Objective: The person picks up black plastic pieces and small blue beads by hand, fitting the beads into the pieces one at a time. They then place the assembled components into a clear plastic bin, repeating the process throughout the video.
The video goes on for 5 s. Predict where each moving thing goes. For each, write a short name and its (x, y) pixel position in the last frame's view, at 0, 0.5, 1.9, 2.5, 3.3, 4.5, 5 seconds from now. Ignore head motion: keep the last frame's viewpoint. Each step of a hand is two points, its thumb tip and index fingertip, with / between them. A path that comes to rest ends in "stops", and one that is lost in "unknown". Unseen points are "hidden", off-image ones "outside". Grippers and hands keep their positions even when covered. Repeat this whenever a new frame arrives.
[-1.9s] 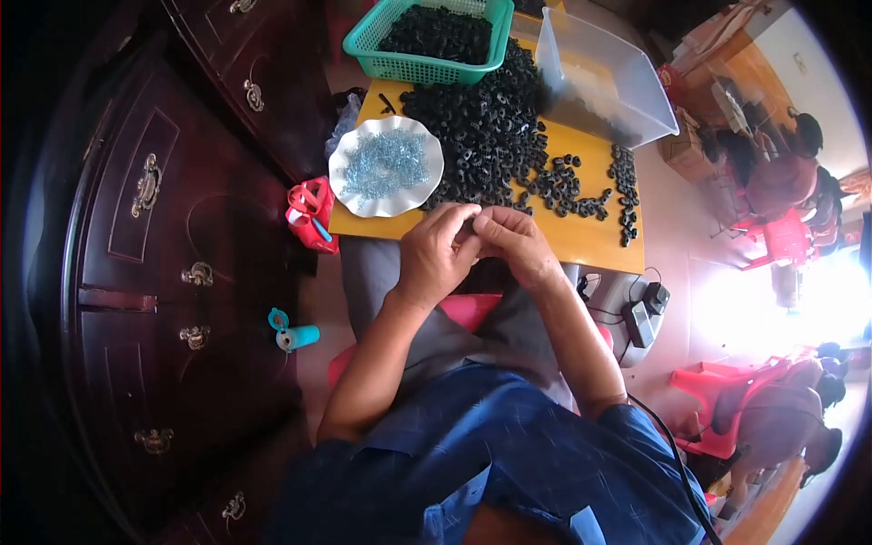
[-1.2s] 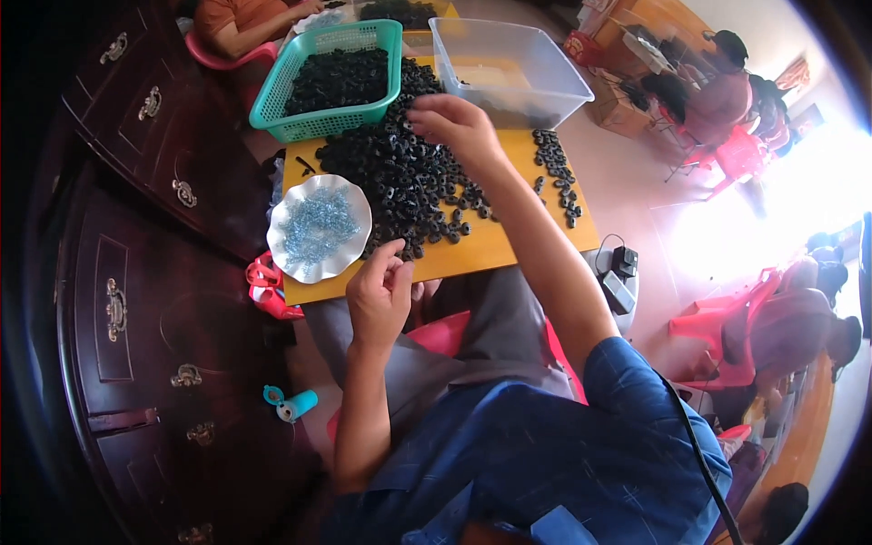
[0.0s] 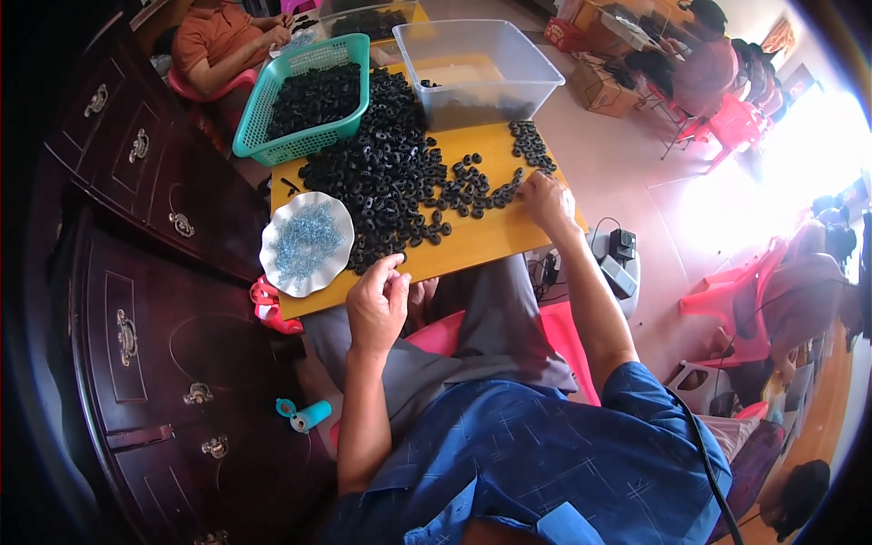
black plastic piece: hidden (432, 251) hidden (398, 277) (390, 269) (395, 269) (399, 269)
right hand: (521, 186)/(529, 187) (438, 247)/(436, 249) (507, 129)/(507, 129) (489, 139)/(491, 137) (487, 135)/(494, 128) (407, 264)/(410, 261) (413, 270)/(411, 262)

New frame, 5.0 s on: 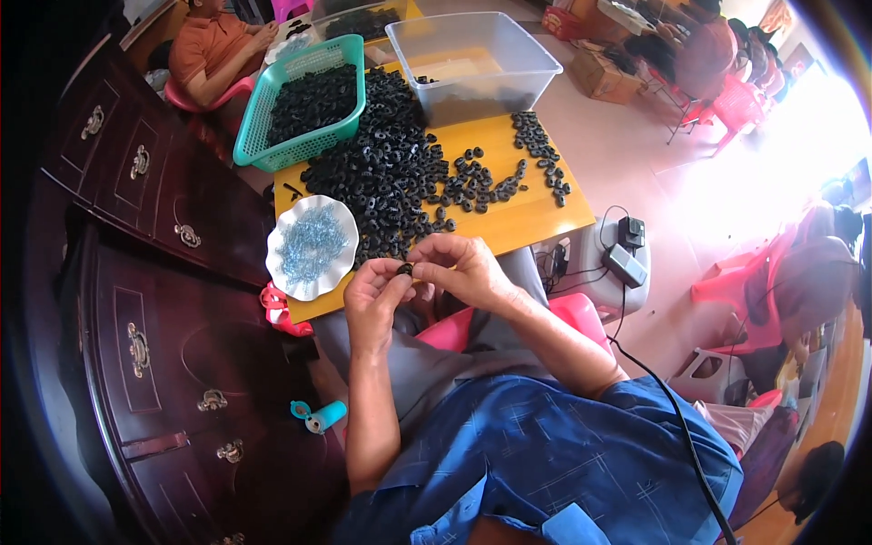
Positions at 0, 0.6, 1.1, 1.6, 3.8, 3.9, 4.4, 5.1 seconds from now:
black plastic piece: (405, 268) (391, 265) (389, 265) (403, 269) (425, 275) (423, 274) (420, 263) (412, 266)
black plastic piece: hidden hidden hidden (485, 214) (429, 274) (427, 272) (421, 264) (414, 267)
left hand: (405, 275)/(398, 264) (390, 272)/(387, 262) (389, 271)/(385, 260) (402, 276)/(398, 265) (426, 280)/(421, 272) (425, 280)/(420, 271) (426, 277)/(412, 246) (421, 267)/(412, 251)
right hand: (418, 269)/(416, 261) (526, 189)/(527, 182) (527, 185)/(530, 184) (492, 212)/(485, 210) (433, 272)/(432, 272) (432, 273)/(431, 272) (430, 258)/(423, 268) (421, 252)/(418, 264)

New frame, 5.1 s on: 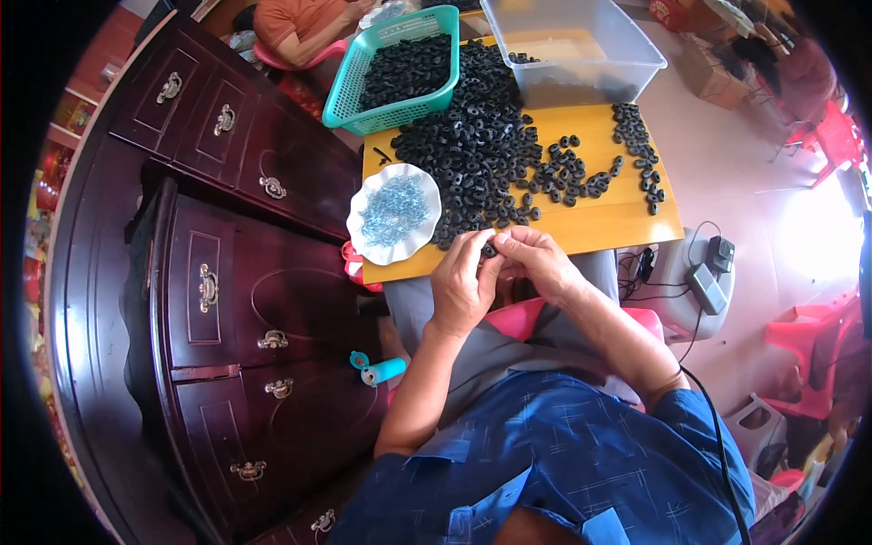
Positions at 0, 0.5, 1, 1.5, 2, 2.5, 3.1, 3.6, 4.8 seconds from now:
black plastic piece: (488, 249) (492, 251) (403, 133) hidden hidden hidden hidden hidden hidden
black plastic piece: (489, 251) (493, 253) (405, 135) hidden hidden hidden hidden hidden hidden
bunch of black plastic pieces: (565, 172) (565, 172) (565, 172) (565, 172) (558, 157) (580, 183) (581, 185) (570, 178) (570, 178)
left hand: (496, 253)/(489, 235) (502, 260)/(500, 234) (412, 141)/(409, 121) (517, 143)/(522, 131) (614, 188)/(618, 163) (570, 167)/(574, 155) (560, 162)/(581, 142) (549, 165)/(562, 157) (418, 251)/(406, 234)
right hand: (499, 237)/(495, 248) (500, 245)/(493, 254) (498, 247)/(489, 252) (505, 231)/(499, 236) (484, 263)/(479, 264) (483, 266)/(479, 269) (609, 187)/(615, 164) (619, 201)/(616, 183) (588, 208)/(593, 200)

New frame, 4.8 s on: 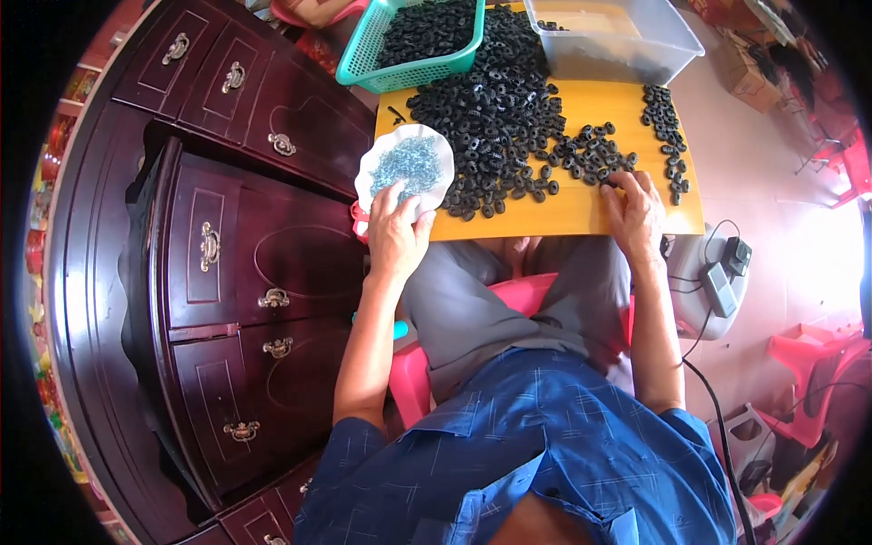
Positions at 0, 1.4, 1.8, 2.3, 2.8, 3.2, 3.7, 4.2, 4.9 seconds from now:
black plastic piece: hidden hidden hidden hidden (619, 184) (612, 195) (548, 230) (548, 230) (592, 217)
small blue bead: hidden hidden hidden hidden (425, 215) (485, 219) (535, 229) (546, 231) hidden
left hand: (428, 216)/(417, 197) (413, 225)/(409, 202) (412, 225)/(412, 210) (409, 220)/(410, 214) (423, 218)/(422, 213) (480, 225)/(482, 217) (529, 231)/(531, 226) (538, 230)/(537, 226) (560, 205)/(567, 190)
right hand: (609, 189)/(615, 181) (610, 195)/(614, 181) (609, 193)/(613, 179) (607, 193)/(614, 179) (614, 188)/(620, 178) (618, 184)/(610, 188) (563, 224)/(550, 221) (559, 227)/(552, 224) (606, 221)/(596, 215)

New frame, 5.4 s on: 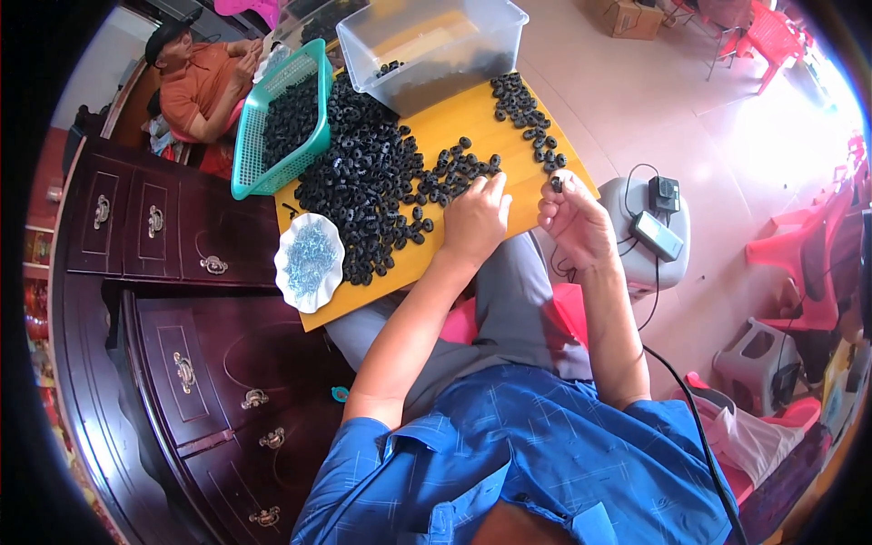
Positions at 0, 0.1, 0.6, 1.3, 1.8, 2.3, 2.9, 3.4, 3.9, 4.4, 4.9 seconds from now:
black plastic piece: (556, 184) (550, 187) (541, 188) (520, 203) (473, 243) (440, 265) (422, 259) (428, 248) (429, 254) (388, 223) (356, 199)
black plastic piece: hidden hidden hidden (488, 194) (457, 247) (436, 269) (420, 259) (427, 250) (427, 256) (387, 225) (356, 201)
left hand: (505, 197)/(503, 178) (505, 192)/(503, 178) (503, 198)/(500, 192) (484, 198)/(484, 197) (452, 250)/(450, 247) (432, 265)/(427, 269) (414, 259)/(413, 254) (429, 260)/(421, 236) (434, 261)/(428, 246) (441, 264)/(438, 248) (361, 206)/(356, 193)
right hand: (569, 184)/(559, 180) (564, 186)/(555, 182) (553, 187)/(544, 185) (531, 199)/(524, 198) (480, 238)/(474, 238) (447, 262)/(447, 259) (427, 253)/(429, 254) (441, 241)/(435, 245) (442, 243)/(438, 245) (450, 247)/(447, 242) (467, 246)/(462, 241)

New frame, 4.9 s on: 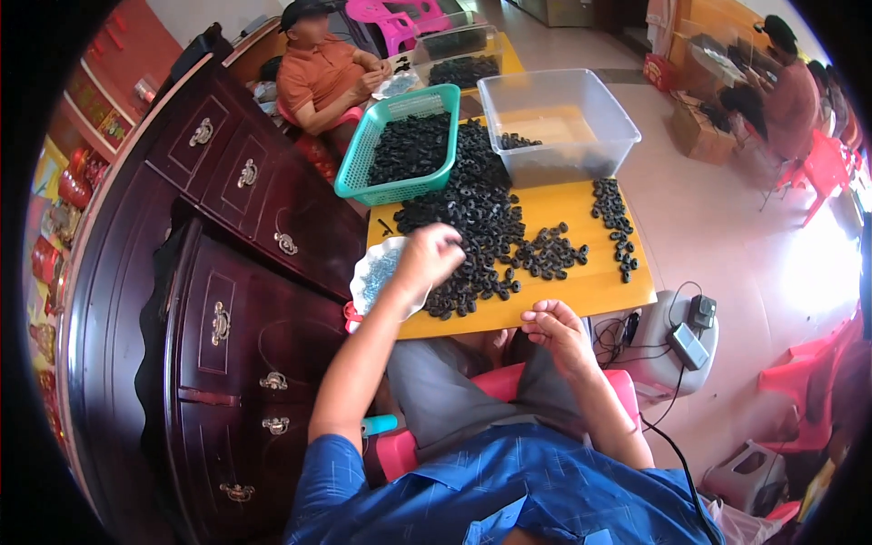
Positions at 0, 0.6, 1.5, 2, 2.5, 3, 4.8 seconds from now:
bunch of black plastic pieces: (549, 252) (553, 257) (559, 255) (571, 271) (566, 274) (563, 274) (565, 267)
left hand: (457, 250)/(455, 237) (559, 283)/(555, 225) (568, 257)/(566, 229) (585, 288)/(581, 255) (580, 287)/(569, 249) (577, 293)/(566, 251) (574, 281)/(569, 260)
right hand: (540, 313)/(536, 307) (565, 242)/(568, 220) (567, 242)/(571, 227) (582, 253)/(588, 240) (581, 256)/(583, 242) (577, 259)/(579, 245) (589, 315)/(569, 318)

